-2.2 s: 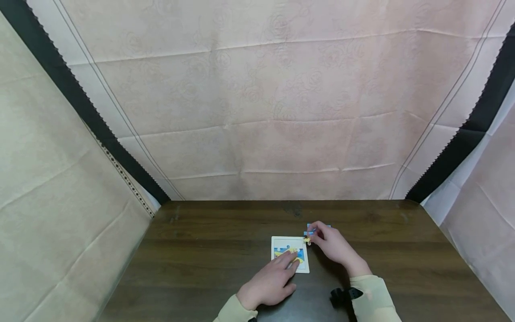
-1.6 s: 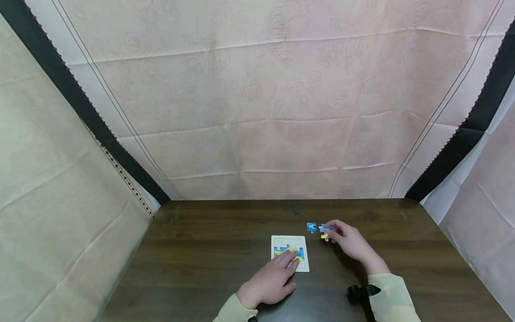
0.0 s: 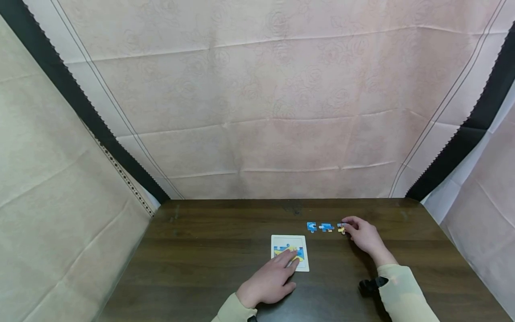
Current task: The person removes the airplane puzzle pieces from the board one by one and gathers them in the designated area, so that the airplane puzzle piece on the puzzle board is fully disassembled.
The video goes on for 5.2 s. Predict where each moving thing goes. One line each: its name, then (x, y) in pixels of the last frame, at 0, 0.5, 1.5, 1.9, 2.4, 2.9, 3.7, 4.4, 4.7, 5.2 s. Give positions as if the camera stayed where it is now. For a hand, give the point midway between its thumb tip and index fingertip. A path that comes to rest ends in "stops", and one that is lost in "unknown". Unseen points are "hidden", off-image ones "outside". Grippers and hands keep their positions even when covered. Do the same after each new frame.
right hand: (341, 224) (340, 228) (340, 228) (332, 229) (305, 250) (303, 253) (302, 253) (302, 252) (294, 246) (278, 248)

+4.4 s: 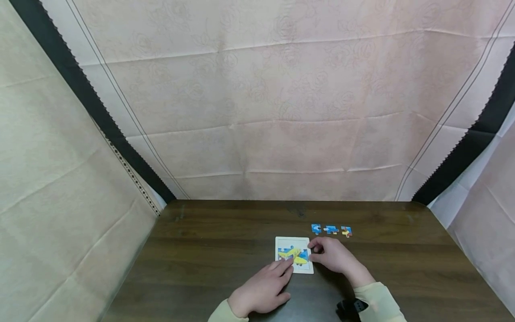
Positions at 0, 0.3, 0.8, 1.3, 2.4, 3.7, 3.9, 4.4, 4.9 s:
right hand: (307, 253) (299, 248) (283, 249) (283, 251) (284, 250) (282, 251) (283, 251) (284, 251) (286, 247)

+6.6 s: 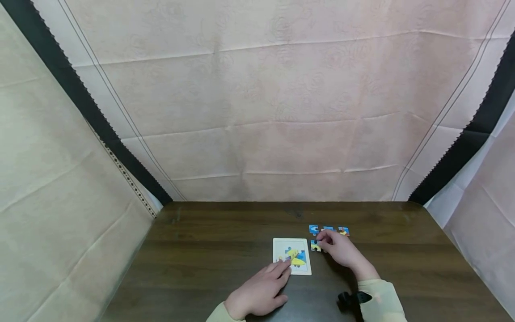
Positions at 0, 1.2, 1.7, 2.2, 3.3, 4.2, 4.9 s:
right hand: (316, 243) (314, 246) (315, 246) (315, 245) (305, 241) (290, 252) (289, 249)

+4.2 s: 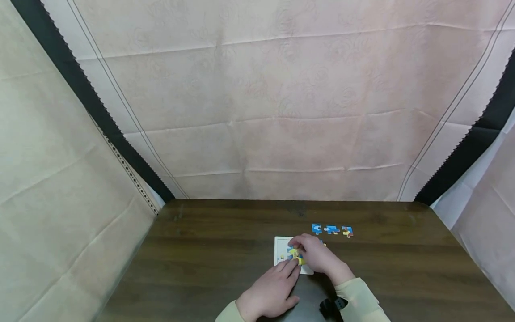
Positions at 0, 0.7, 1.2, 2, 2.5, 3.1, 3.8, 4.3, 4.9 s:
yellow and light blue center puzzle piece: (294, 252) (294, 252) (294, 252) (294, 251) (292, 251) (302, 241) (331, 243) (337, 245) (336, 246)
right hand: (291, 250) (291, 248) (291, 248) (291, 247) (289, 249) (301, 237) (329, 236) (336, 241) (335, 245)

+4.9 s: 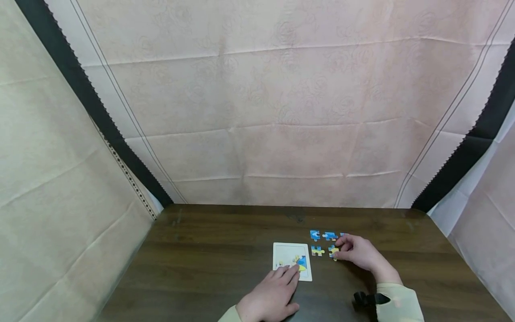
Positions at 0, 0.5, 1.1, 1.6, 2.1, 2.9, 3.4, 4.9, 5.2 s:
right hand: (334, 250) (333, 253) (333, 253) (333, 252) (333, 252) (334, 252) (333, 248) (300, 260) (301, 261)

